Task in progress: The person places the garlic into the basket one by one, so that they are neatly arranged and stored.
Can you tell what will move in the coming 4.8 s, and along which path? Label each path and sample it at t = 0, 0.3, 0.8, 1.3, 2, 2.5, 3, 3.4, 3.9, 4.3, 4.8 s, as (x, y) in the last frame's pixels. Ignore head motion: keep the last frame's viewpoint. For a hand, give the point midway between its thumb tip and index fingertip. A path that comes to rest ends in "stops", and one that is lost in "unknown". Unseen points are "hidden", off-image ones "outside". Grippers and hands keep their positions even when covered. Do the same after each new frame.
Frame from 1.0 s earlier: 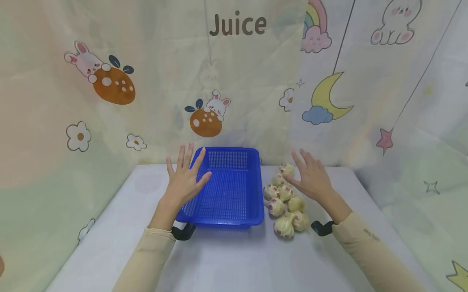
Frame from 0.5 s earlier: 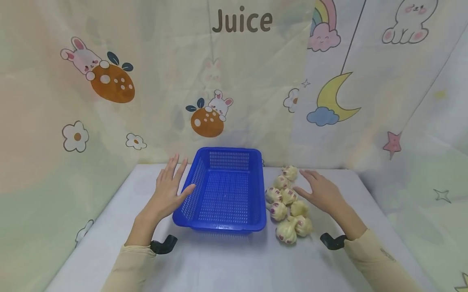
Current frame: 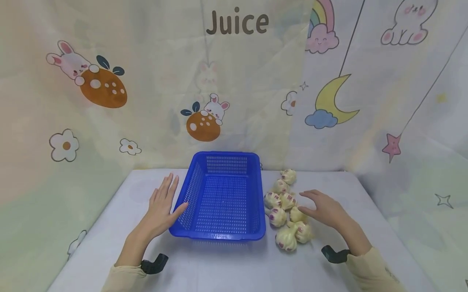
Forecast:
left hand: (182, 192) (178, 197) (181, 210) (182, 214) (184, 212) (183, 214) (185, 212) (182, 201) unknown
right hand: (302, 203) (306, 208) (309, 211) (310, 224) (304, 229) stops

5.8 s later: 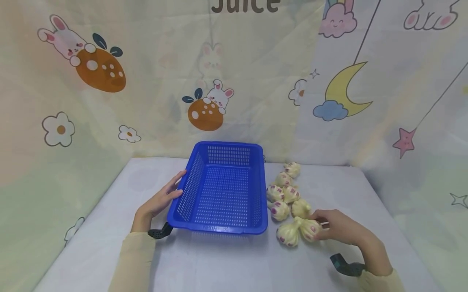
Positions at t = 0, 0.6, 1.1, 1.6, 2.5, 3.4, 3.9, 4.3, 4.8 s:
white garlic bulb with purple streaks: (310, 230) (308, 219) (304, 205) (296, 190) (259, 166) (227, 155) (219, 160) (216, 165) (214, 171)
right hand: (313, 232) (312, 221) (312, 209) (302, 194) (263, 169) (230, 156) (222, 162) (219, 167) (217, 173)

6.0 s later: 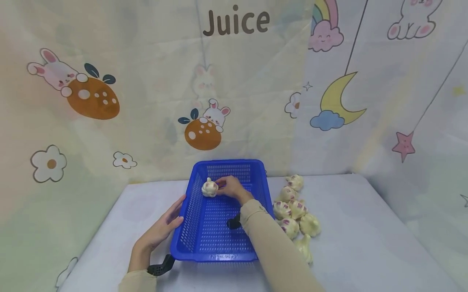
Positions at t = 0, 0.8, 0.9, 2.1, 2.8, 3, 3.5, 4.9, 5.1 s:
white garlic bulb with purple streaks: (305, 251) (305, 251) (305, 251) (305, 251) (305, 251) (305, 251) (305, 251) (293, 246) (293, 245)
right hand: (216, 189) (226, 173) (228, 173) (309, 195) (309, 201) (305, 206) (313, 247) (295, 247) (296, 246)

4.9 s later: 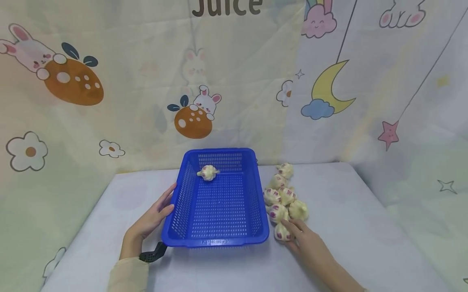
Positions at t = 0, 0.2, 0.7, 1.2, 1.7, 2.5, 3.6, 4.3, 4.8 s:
white garlic bulb with purple streaks: (283, 232) (283, 232) (286, 230) (277, 181) (239, 155) (223, 169) (214, 184) (217, 163) (222, 177)
right hand: (285, 233) (285, 232) (290, 229) (281, 181) (241, 154) (224, 168) (216, 183) (220, 163) (224, 176)

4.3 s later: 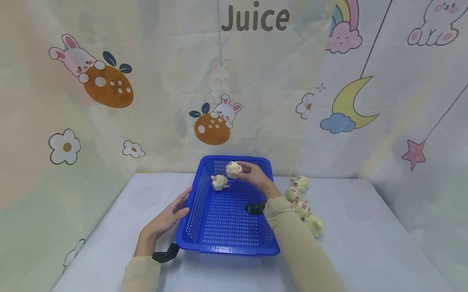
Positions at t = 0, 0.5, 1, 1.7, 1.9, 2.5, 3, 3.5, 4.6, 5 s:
white garlic bulb with purple streaks: (234, 170) (237, 184) (231, 186) stops
right hand: (236, 169) (239, 183) (233, 185) (238, 183) (239, 184) (239, 185) (241, 174) (275, 174) (320, 218) (318, 224)

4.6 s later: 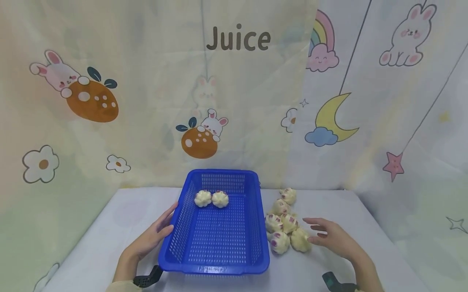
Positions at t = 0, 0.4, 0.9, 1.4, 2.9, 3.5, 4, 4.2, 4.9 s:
yellowish-white garlic bulb: (301, 239) (301, 239) (300, 240) (301, 239) (308, 230) (305, 234) stops
right hand: (307, 230) (305, 236) (306, 240) (305, 240) (312, 221) (308, 226) (308, 234) stops

